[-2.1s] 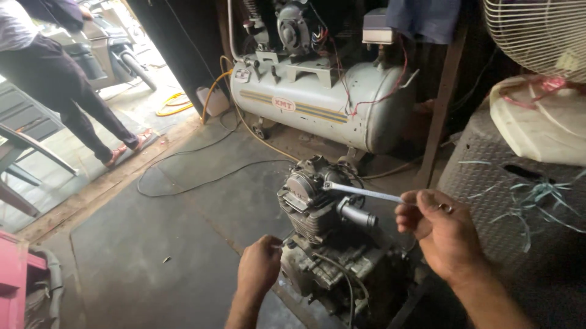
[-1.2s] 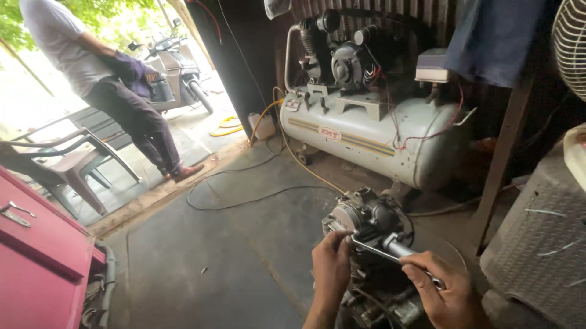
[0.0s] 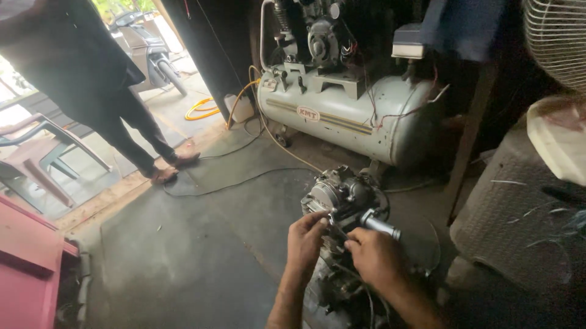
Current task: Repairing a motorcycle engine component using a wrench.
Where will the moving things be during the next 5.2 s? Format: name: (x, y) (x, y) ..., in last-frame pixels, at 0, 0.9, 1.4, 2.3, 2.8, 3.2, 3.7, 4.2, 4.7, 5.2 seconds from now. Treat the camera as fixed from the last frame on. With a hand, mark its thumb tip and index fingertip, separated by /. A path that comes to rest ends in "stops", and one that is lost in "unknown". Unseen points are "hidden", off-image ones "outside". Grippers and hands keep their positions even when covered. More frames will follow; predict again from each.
silver ring wrench: (349, 237) (354, 247) (366, 259) (406, 182) (369, 158) (325, 197) (325, 192) (319, 193) stops
left hand: (326, 221)/(330, 214) (328, 218)/(328, 215) (332, 213)/(328, 210) (341, 223)/(334, 210) (344, 229)/(336, 214) (347, 216)/(342, 209) (351, 212)/(346, 205) (350, 208)/(348, 210) (342, 209)/(325, 204) (332, 209)/(313, 209)
right hand: (345, 243)/(348, 239) (360, 261)/(350, 246) (363, 261)/(361, 262) (395, 181)/(386, 176) (362, 163)/(358, 160) (323, 199)/(321, 191) (325, 195)/(326, 188) (319, 198)/(324, 194) (317, 200)/(320, 200) (299, 200)/(306, 189)

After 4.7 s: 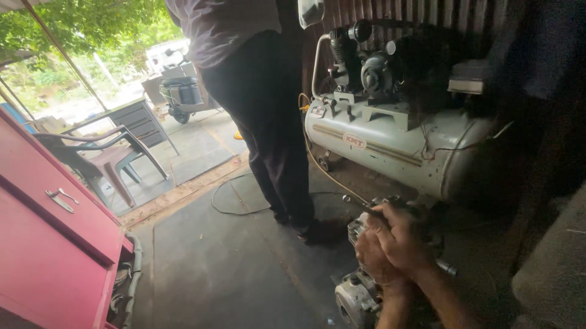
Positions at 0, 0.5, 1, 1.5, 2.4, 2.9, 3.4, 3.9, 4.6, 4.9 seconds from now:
silver ring wrench: (372, 212) (370, 209) (373, 209) (373, 221) (367, 262) (420, 212) (439, 193) (413, 190) (371, 214) (359, 247)
left hand: (391, 230)/(374, 223) (380, 229)/(360, 227) (390, 244)/(374, 240) (393, 251)/(380, 247) (373, 242)/(361, 216) (400, 252)/(377, 217) (413, 233)/(367, 206) (409, 232)/(375, 209) (393, 231)/(379, 218) (410, 235)/(367, 227)
right hand: (369, 216)/(371, 217) (354, 214)/(359, 205) (360, 200)/(369, 214) (357, 214)/(372, 224) (361, 280)/(365, 271) (410, 201)/(408, 209) (462, 174)/(439, 181) (414, 185)/(408, 180) (368, 223)/(368, 215) (358, 246)/(362, 231)

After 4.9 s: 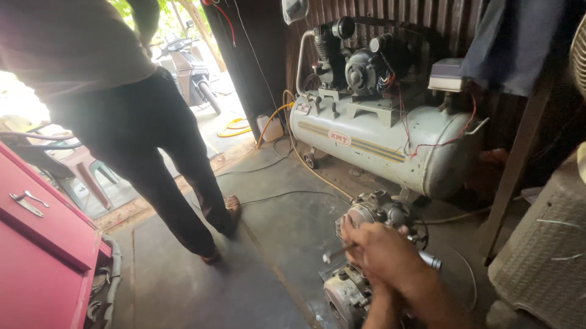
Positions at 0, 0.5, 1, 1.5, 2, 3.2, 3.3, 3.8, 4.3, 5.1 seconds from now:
silver ring wrench: (351, 247) (355, 267) (448, 187) (434, 200) (408, 181) (363, 266) (364, 267) (378, 273) (463, 172) (449, 178)
left hand: (400, 233)/(357, 226) (383, 251)/(347, 234) (402, 252)/(346, 218) (410, 248)/(353, 218) (402, 227)/(366, 202) (393, 269)/(336, 221) (394, 275)/(339, 224) (363, 287)/(319, 230) (369, 243)/(350, 220) (400, 224)/(394, 220)
right hand: (349, 246)/(353, 231) (353, 262)/(358, 263) (438, 187)/(432, 174) (428, 194)/(428, 186) (400, 195)/(402, 181) (377, 250)/(377, 243) (384, 246)/(379, 246) (388, 248)/(385, 251) (430, 195)/(427, 188) (436, 199)/(436, 187)

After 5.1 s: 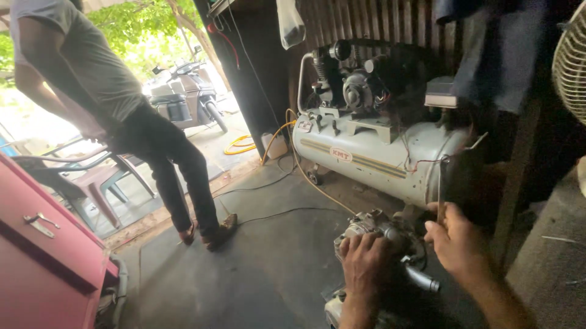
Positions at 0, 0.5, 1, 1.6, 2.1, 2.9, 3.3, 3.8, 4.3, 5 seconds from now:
silver ring wrench: (440, 201) (427, 201) (424, 202) (422, 217) (404, 209) (345, 254) (417, 213) (422, 221) (396, 207) (405, 199)
left hand: (393, 249)/(387, 245) (393, 255)/(390, 244) (391, 255)/(389, 241) (392, 257)/(387, 241) (407, 262)/(357, 229) (386, 249)/(363, 238) (391, 252)/(353, 234) (393, 251)/(353, 234) (395, 250)/(354, 233) (397, 252)/(359, 233)
right hand: (428, 223)/(428, 210) (420, 225)/(421, 210) (417, 226)/(417, 215) (412, 230)/(413, 230) (398, 230)/(392, 209) (362, 255)/(355, 244) (409, 221)/(411, 210) (418, 222)/(425, 210) (391, 220)/(393, 202) (398, 216)/(396, 207)

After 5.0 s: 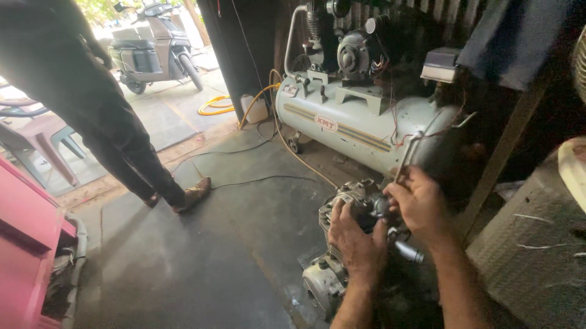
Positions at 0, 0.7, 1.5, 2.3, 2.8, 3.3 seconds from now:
silver ring wrench: (400, 170) (365, 170) (379, 161) (416, 171) (428, 178) (476, 227)
left hand: (384, 223)/(348, 202) (378, 219)/(346, 202) (377, 219)/(346, 203) (388, 227)/(342, 204) (375, 245)/(338, 205) (362, 284)/(325, 226)
right hand: (390, 187)/(388, 178) (367, 191)/(368, 186) (371, 184)/(373, 185) (406, 187)/(405, 188) (414, 200)/(412, 201) (454, 240)/(450, 241)

